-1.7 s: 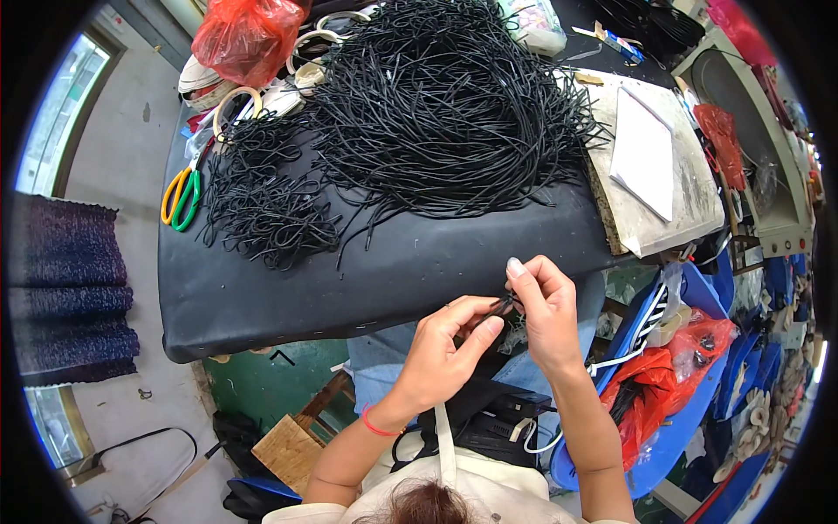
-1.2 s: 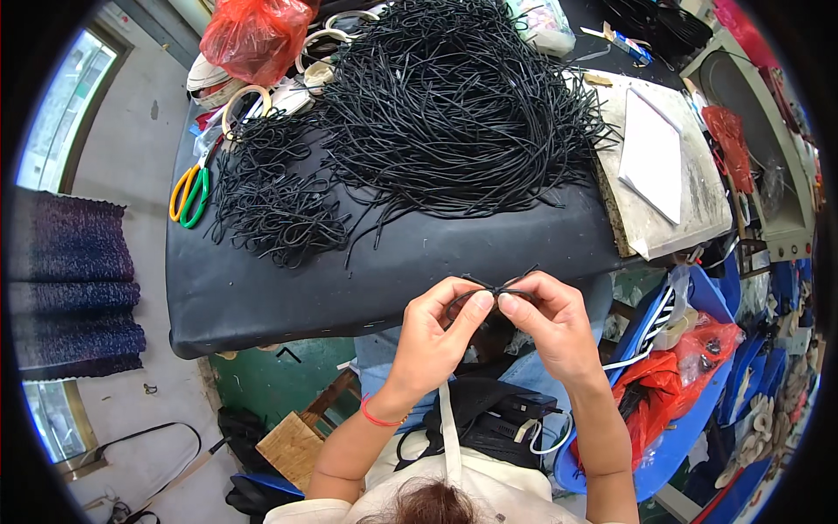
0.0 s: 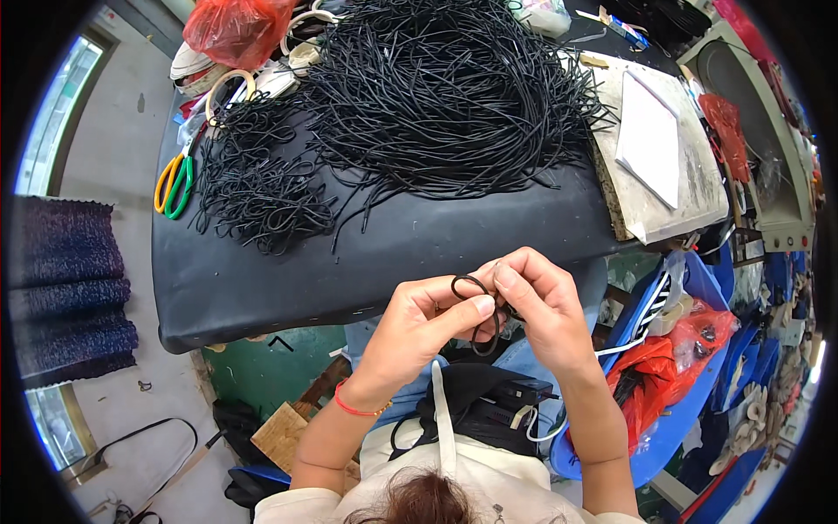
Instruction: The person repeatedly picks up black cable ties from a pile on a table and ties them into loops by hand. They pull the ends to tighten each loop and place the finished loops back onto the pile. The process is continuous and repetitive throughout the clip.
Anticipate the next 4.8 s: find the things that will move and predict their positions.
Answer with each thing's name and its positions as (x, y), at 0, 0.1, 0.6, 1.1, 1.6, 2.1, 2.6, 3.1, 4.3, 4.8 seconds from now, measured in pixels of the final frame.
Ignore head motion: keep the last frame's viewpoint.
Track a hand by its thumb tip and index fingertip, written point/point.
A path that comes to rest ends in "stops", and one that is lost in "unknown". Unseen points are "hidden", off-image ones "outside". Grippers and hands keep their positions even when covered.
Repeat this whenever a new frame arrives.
black cord: (492, 309) (494, 308) (478, 284) (508, 297) (495, 274) (484, 270) (478, 268) hidden hidden hidden
black cord: hidden hidden hidden hidden hidden hidden hidden hidden (422, 221) (417, 245)
left hand: (487, 298)/(498, 307) (486, 299)/(497, 307) (465, 280)/(480, 275) (496, 303)/(504, 287) (486, 277)/(488, 273) (408, 240)/(475, 265) (469, 275)/(472, 263) (258, 206)/(240, 191) (422, 236)/(434, 222) (396, 231)/(410, 225)
right hand: (504, 270)/(485, 280) (506, 265)/(488, 281) (522, 246)/(496, 249) (514, 273)/(514, 274) (520, 258)/(503, 277) (540, 231)/(490, 262) (487, 280)/(483, 276) (460, 204)/(460, 198) (456, 231)/(450, 215) (461, 255)/(452, 238)

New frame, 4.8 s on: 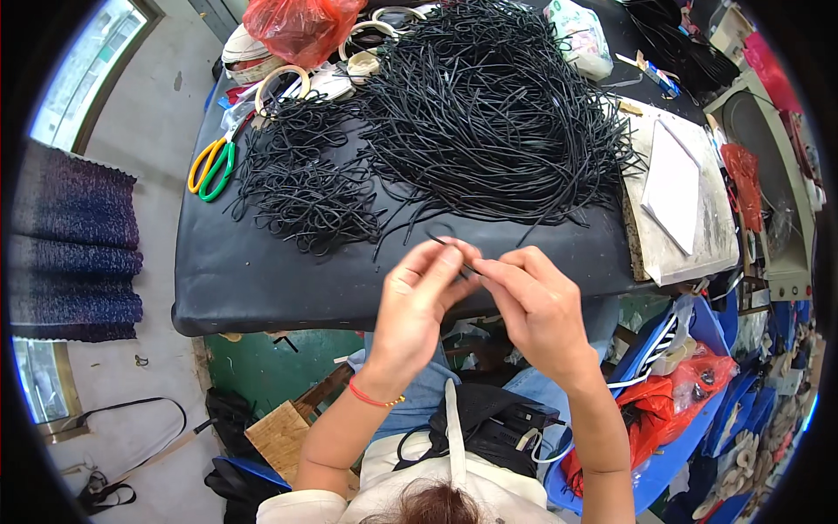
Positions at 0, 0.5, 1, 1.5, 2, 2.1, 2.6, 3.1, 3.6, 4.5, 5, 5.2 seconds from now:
black cord: (461, 265) (482, 276) (497, 302) (495, 283) (492, 279) (495, 280) (501, 316) (528, 313) (524, 318) (520, 292) (502, 270) (515, 296)
left hand: (443, 249)/(456, 245) (480, 284)/(487, 282) (481, 307)/(491, 299) (483, 288)/(493, 272) (480, 284)/(483, 268) (483, 287)/(485, 270) (502, 322)/(500, 265) (526, 334)/(522, 291) (521, 326)/(516, 322) (515, 301)/(516, 302) (494, 272)/(506, 257) (510, 293)/(523, 288)
right hand: (500, 279)/(495, 262) (508, 291)/(502, 276) (527, 306)/(519, 289) (505, 324)/(491, 301) (502, 307)/(503, 290) (505, 298)/(510, 286) (513, 299)/(519, 296) (536, 269)/(529, 279) (536, 292)/(529, 306) (531, 300)/(523, 294) (517, 308)/(510, 297) (538, 291)/(536, 273)

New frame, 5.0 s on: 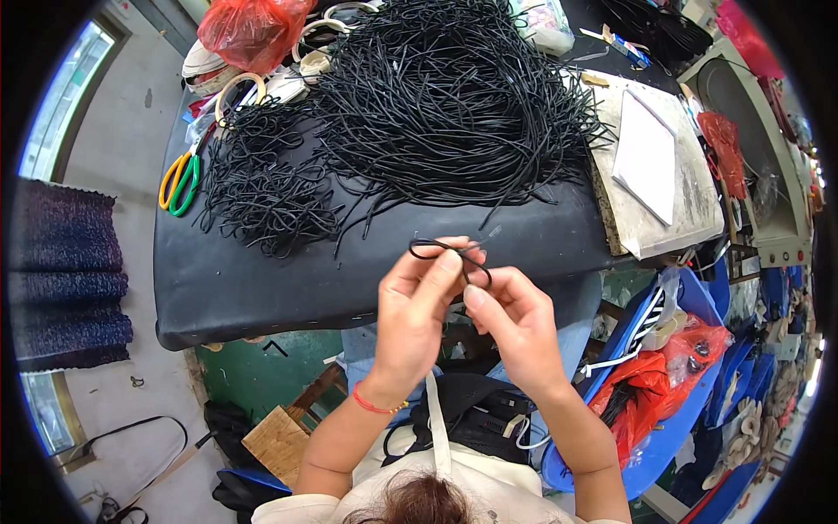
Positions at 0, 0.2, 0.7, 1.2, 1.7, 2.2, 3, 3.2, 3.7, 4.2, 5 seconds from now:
black cord: (460, 255) (475, 281) (484, 295) (478, 274) (497, 300) (486, 279) (468, 273) (321, 239) hidden hidden hidden
black cord: hidden hidden hidden hidden hidden hidden hidden hidden (486, 204) (451, 234) (416, 257)
left hand: (449, 258)/(462, 242) (469, 279)/(483, 272) (473, 291)/(486, 294) (464, 281)/(471, 272) (483, 312)/(488, 300) (478, 288)/(481, 290) (455, 278)/(458, 283) (335, 244)/(334, 249) (422, 237)/(413, 211) (397, 279)/(408, 268) (410, 257)/(421, 255)
right hand: (479, 294)/(472, 282) (499, 274)/(496, 255) (503, 265)/(490, 280) (507, 279)/(495, 277) (501, 275)/(508, 295) (501, 273)/(497, 280) (482, 273)/(470, 274) (475, 236)/(473, 227) (513, 215)/(500, 197) (476, 242)/(471, 226) (461, 268)/(460, 253)

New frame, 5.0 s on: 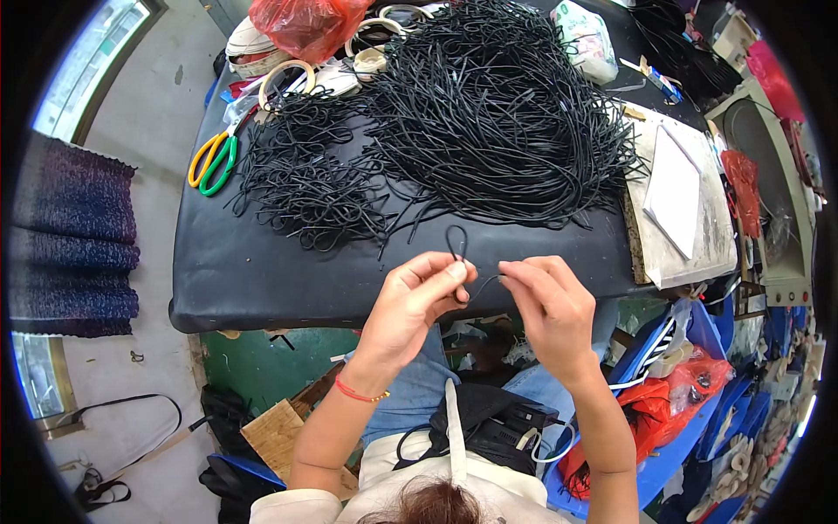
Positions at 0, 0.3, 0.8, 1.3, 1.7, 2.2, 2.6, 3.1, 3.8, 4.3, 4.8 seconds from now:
black cord: (463, 267) (474, 273) (489, 281) (489, 284) (472, 302) (506, 314) (506, 319) (505, 298) (501, 299) (495, 296) (521, 326)
left hand: (457, 267)/(467, 266) (470, 278)/(477, 282) (480, 291)/(490, 271) (480, 291)/(482, 275) (485, 313)/(469, 269) (499, 321)/(499, 306) (500, 334)/(501, 329) (496, 320)/(503, 310) (500, 306)/(502, 312) (495, 285)/(506, 287) (515, 319)/(526, 326)
right hand: (505, 282)/(507, 268) (513, 290)/(514, 275) (506, 303)/(502, 285) (500, 301)/(504, 302) (498, 289)/(506, 281) (524, 268)/(517, 285) (515, 294)/(512, 312) (529, 274)/(527, 283) (517, 317)/(506, 305) (548, 307)/(537, 299) (534, 279)/(515, 297)

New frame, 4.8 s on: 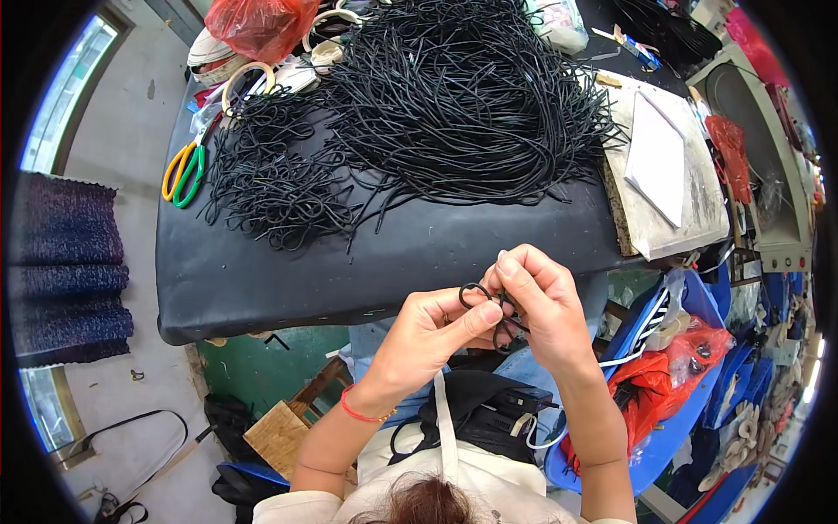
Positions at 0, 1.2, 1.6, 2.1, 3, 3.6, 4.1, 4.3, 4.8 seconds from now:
black cord: (498, 309) (508, 306) (486, 283) (474, 281) hidden hidden hidden hidden hidden
black cord: hidden hidden hidden hidden (441, 220) (426, 246) (393, 256) (442, 260) (438, 263)
left hand: (489, 302)/(504, 309) (501, 307)/(504, 307) (464, 282)/(473, 276) (465, 289)/(468, 277) (395, 237)/(401, 209) (417, 256)/(430, 247) (391, 247)/(401, 242) (428, 269)/(439, 263) (432, 276)/(439, 271)
right hand: (506, 259)/(489, 279) (512, 296)/(517, 305) (514, 267)/(494, 278) (490, 294)/(480, 287) (458, 226)/(460, 221) (451, 261)/(443, 239) (474, 271)/(465, 253) (472, 269)/(467, 254) (496, 290)/(488, 276)

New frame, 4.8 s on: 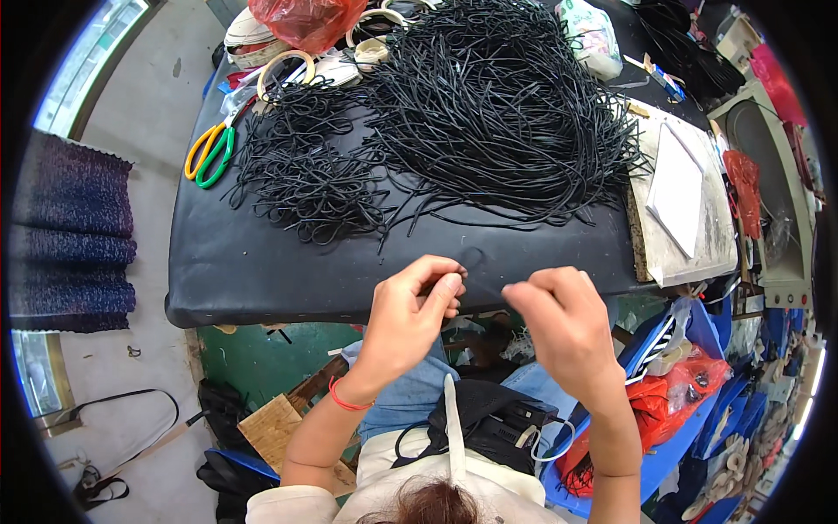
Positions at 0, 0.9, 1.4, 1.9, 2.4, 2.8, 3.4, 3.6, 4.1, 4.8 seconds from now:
black cord: (469, 272) (489, 284) (475, 299) (502, 311) (513, 308) (503, 282) (515, 278) (517, 274) (528, 296) (508, 273)
left hand: (461, 285)/(467, 281) (481, 293)/(481, 276) (481, 309)/(468, 269) (499, 320)/(496, 299) (507, 324)/(511, 314) (502, 302)/(510, 296) (509, 287)/(506, 290) (513, 277)/(514, 270) (523, 289)/(537, 295) (494, 273)/(500, 262)
right hand: (523, 304)/(518, 290) (499, 305)/(498, 299) (490, 299)/(502, 278) (504, 281)/(500, 293) (523, 270)/(521, 293) (547, 260)/(536, 262) (518, 298)/(520, 285) (525, 291)/(521, 281) (541, 276)/(521, 270) (575, 264)/(539, 263)

